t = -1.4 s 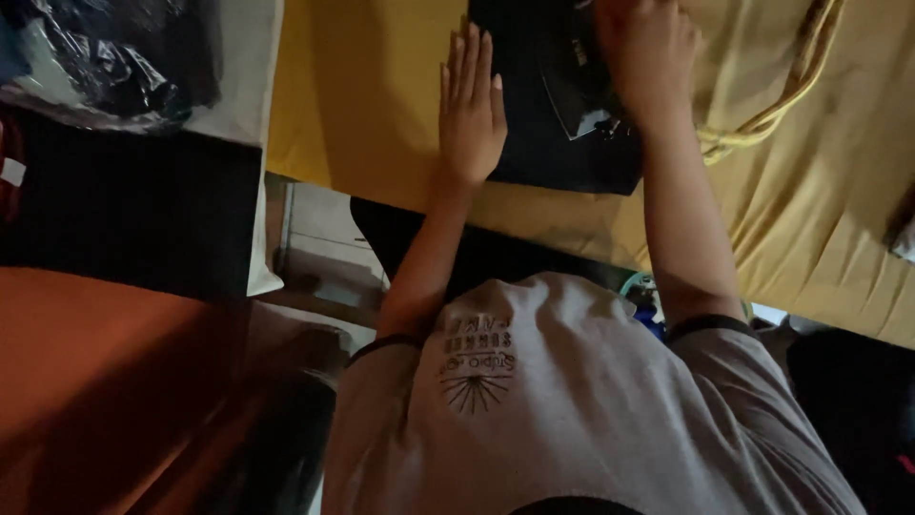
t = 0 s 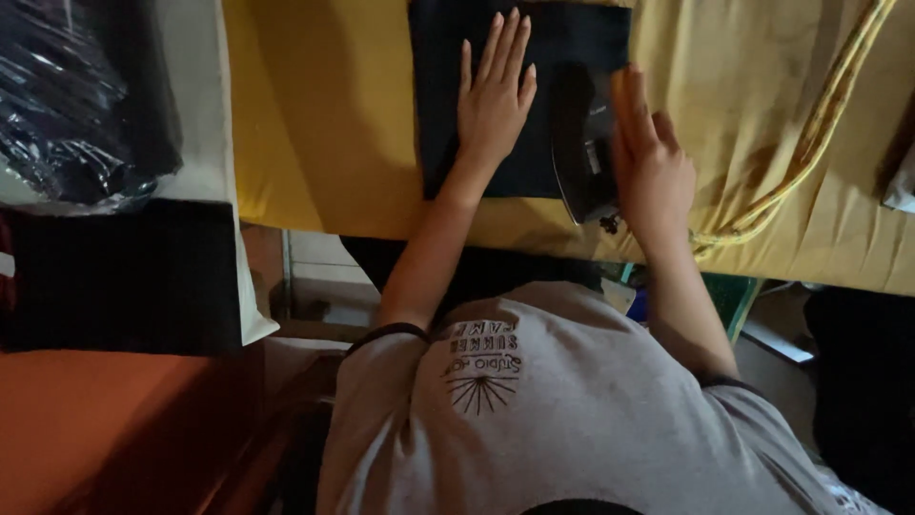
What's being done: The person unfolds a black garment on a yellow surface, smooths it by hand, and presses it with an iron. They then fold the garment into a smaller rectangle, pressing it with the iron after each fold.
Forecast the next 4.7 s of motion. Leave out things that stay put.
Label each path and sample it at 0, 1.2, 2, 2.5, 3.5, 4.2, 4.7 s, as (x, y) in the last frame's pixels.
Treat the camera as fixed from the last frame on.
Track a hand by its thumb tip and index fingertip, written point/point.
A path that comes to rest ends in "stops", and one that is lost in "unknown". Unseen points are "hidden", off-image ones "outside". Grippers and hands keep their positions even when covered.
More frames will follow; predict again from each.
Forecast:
black iron with wooden handle: (600, 140) (574, 105) (486, 78) (463, 49) (522, 175) (587, 44) (647, 126)
left hand: (532, 65)/(525, 19) (484, 56)/(475, 8) (434, 82)/(417, 35) (414, 98)/(387, 44) (440, 92)/(433, 49) (499, 100)/(490, 55) (500, 104)/(489, 59)
right hand: (618, 122)/(632, 66) (610, 98)/(626, 17) (492, 43)/(481, 4) (463, 15)/outside (517, 168)/(480, 115) (591, 20)/outside (631, 129)/(653, 52)

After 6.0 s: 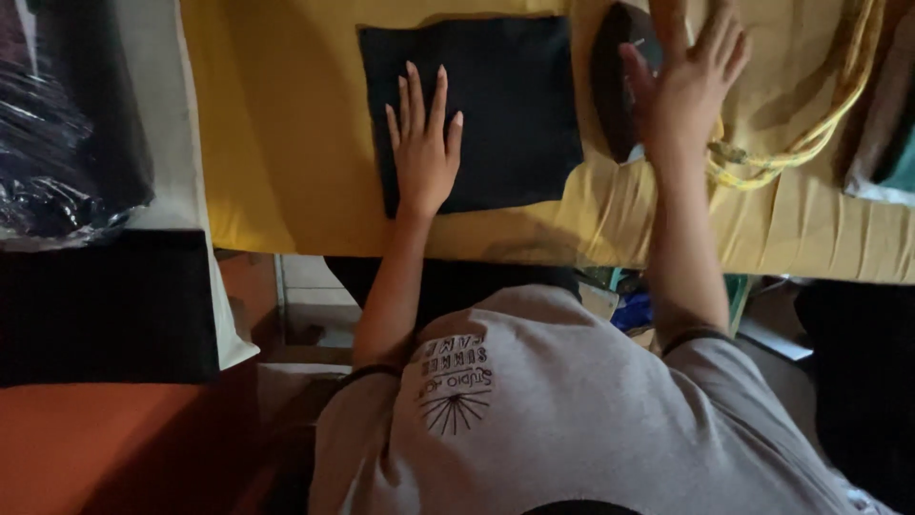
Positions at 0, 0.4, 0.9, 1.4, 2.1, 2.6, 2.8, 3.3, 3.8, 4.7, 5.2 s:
black iron with wooden handle: (643, 80) (614, 79) (614, 79) (614, 79) (614, 79) (614, 79) (614, 79) (614, 79) (614, 79) (601, 41) (376, 147)
folded black garment: (475, 114) (475, 114) (475, 114) (467, 97) (469, 160) outside (432, 78) (432, 93) (414, 99) stops
left hand: (457, 112)/(440, 69) (464, 104)/(441, 58) (424, 159)/(374, 140) (435, 165)/(406, 127) (385, 187)/(389, 142) (353, 79)/(365, 22) (386, 155)/(396, 122) (395, 180)/(402, 145) (422, 113)/(389, 61) (383, 98)/(352, 61) (314, 133)/(304, 95)
right hand: (628, 56)/(664, 2) (485, 84)/(492, 30) (458, 153)/(430, 109) (420, 139)/(402, 64) (581, 121)/(564, 80) (599, 65)/(594, 13) (542, 134)/(532, 108) (533, 158)/(523, 140) (458, 100)/(464, 50) (640, 32)/outside (452, 82)/(411, 57)

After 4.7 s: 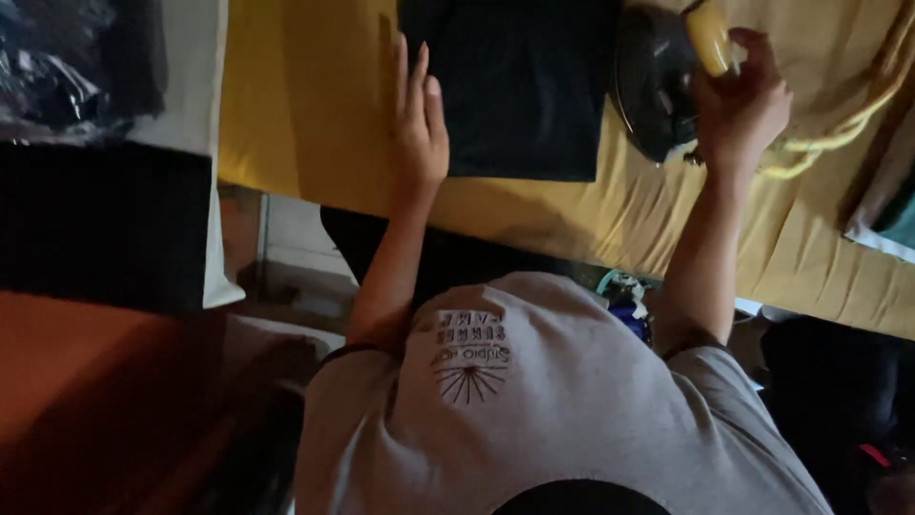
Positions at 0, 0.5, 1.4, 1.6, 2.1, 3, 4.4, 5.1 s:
black iron with wooden handle: (675, 79) (464, 142) (529, 166) (570, 158) (559, 113) (492, 52) (545, 89) (603, 63)
left hand: (444, 90)/(420, 47) (362, 110)/(359, 71) (431, 105)/(413, 70) (431, 107)/(414, 72) (440, 109)/(423, 71) (457, 126)/(450, 98) (447, 124)/(449, 98) (446, 121)/(447, 96)
right hand: (698, 78)/(727, 42) (518, 88)/(489, 56) (596, 134)/(569, 105) (606, 142)/(616, 105) (595, 101)/(623, 61) (527, 19)/outside (566, 99)/(582, 24) (640, 28)/(644, 21)

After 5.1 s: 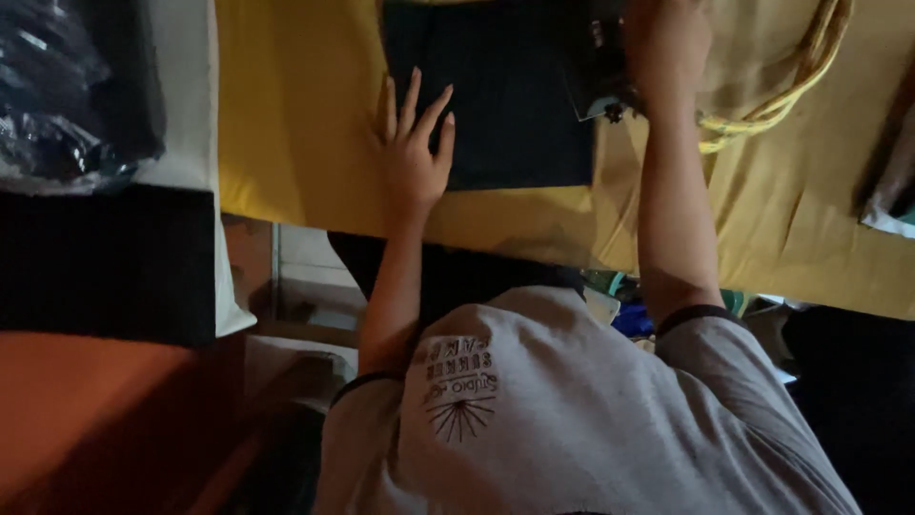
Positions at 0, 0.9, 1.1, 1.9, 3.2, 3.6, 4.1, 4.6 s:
black iron with wooden handle: (612, 50) (396, 167) (423, 209) (597, 166) stops
folded black garment: (493, 94) (493, 94) (493, 94) (493, 94) (501, 97) (517, 66) (521, 36) (468, 109)
left hand: (452, 120)/(452, 95) (360, 141)/(345, 99) (406, 130)/(393, 91) (427, 164)/(380, 138) (435, 186)/(403, 130) (449, 183)/(429, 141) (353, 108)/(369, 57) (366, 198)/(349, 166)
right hand: (645, 13)/(649, 5) (442, 98)/(425, 48) (483, 149)/(467, 87) (539, 151)/(556, 97) (460, 146)/(449, 78) (588, 68)/outside (627, 78)/outside (554, 177)/(582, 138)

